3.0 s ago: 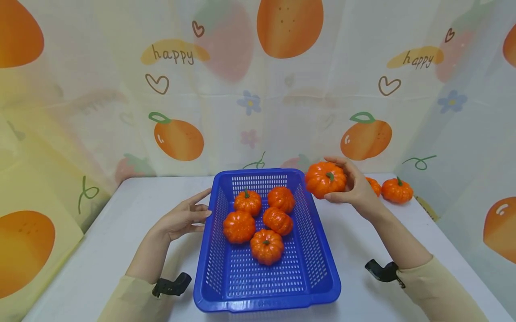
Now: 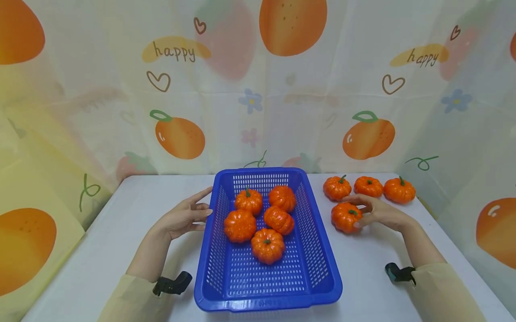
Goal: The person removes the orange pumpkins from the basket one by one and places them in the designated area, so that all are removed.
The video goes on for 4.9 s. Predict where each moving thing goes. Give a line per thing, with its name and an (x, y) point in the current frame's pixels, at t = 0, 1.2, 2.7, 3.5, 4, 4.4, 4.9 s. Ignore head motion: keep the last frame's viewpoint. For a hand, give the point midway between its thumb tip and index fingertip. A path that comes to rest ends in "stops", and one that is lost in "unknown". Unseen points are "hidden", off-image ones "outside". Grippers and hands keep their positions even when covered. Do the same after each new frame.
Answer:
small orange pumpkin: (279, 220) (279, 220) (279, 220) (274, 223) (274, 219) (278, 211) (289, 195)
right hand: (343, 212) (326, 189) (269, 219) (269, 226) (268, 221) (271, 211) (284, 193)

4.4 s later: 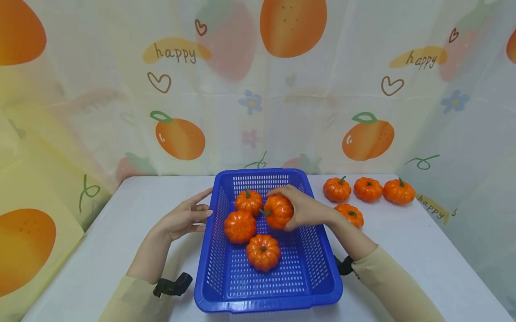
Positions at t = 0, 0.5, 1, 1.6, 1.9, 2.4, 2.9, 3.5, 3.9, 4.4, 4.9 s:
small orange pumpkin: (278, 212) (289, 195) (315, 184) (352, 181) (369, 186) (390, 201) (389, 206) (384, 213) (381, 215) stops
right hand: (271, 212) (284, 193) (309, 183) (346, 179) (363, 183) (382, 196) (383, 203) (378, 210) (375, 212) (375, 211) (380, 197)

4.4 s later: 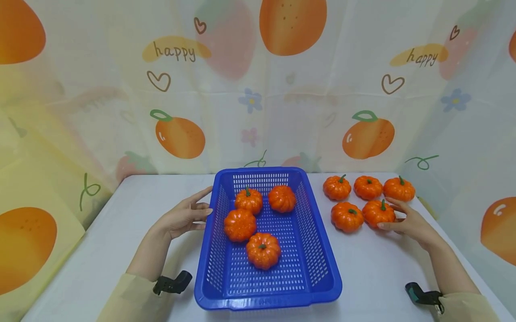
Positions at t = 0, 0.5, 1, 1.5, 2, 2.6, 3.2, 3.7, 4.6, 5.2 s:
small orange pumpkin: (263, 250) (263, 250) (263, 250) (263, 250) (263, 250) (263, 250) (264, 254) (269, 262) (267, 247) (278, 216)
right hand: (375, 210) (380, 195) (361, 187) (332, 193) (287, 208) (255, 242) (257, 258) (263, 261) (258, 245) (274, 213)

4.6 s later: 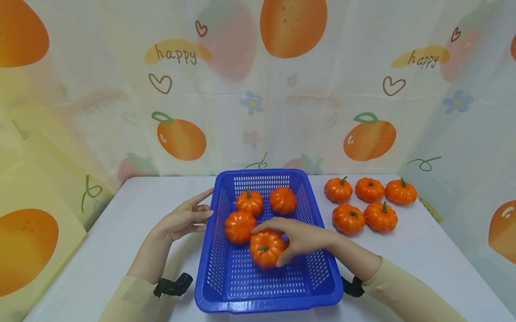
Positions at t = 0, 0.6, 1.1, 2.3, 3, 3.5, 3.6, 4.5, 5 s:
small orange pumpkin: (268, 250) (278, 218) (293, 202) (374, 176) (407, 187) (417, 201) (417, 205) (414, 218) (414, 218)
right hand: (259, 247) (275, 215) (290, 198) (372, 172) (408, 184) (415, 199) (416, 202) (409, 210) (410, 209)

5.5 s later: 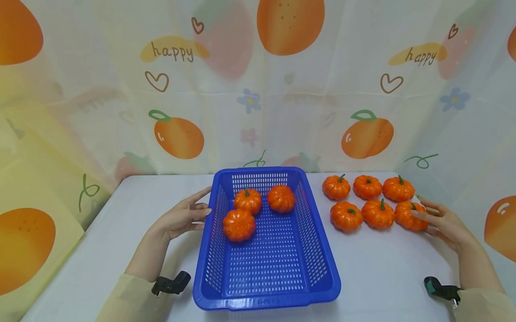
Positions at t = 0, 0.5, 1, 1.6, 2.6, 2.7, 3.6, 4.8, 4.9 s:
right hand: (411, 205) (411, 189) (384, 155) (319, 130) (226, 186) (226, 191) (231, 219) (238, 222) (238, 221)

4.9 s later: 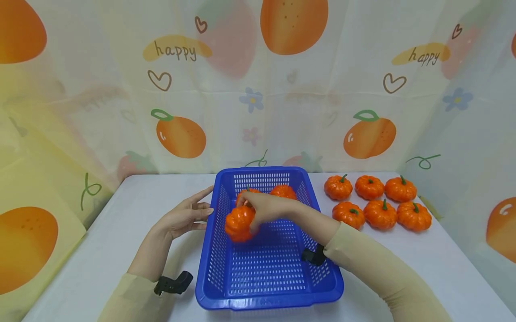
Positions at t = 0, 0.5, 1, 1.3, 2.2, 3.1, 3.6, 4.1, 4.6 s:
small orange pumpkin: (240, 224) (242, 194) (264, 173) (282, 172) (352, 207) (363, 251) stops
right hand: (240, 221) (242, 193) (269, 174) (288, 167) (351, 202) (361, 245) (359, 246) (362, 245) (365, 241)

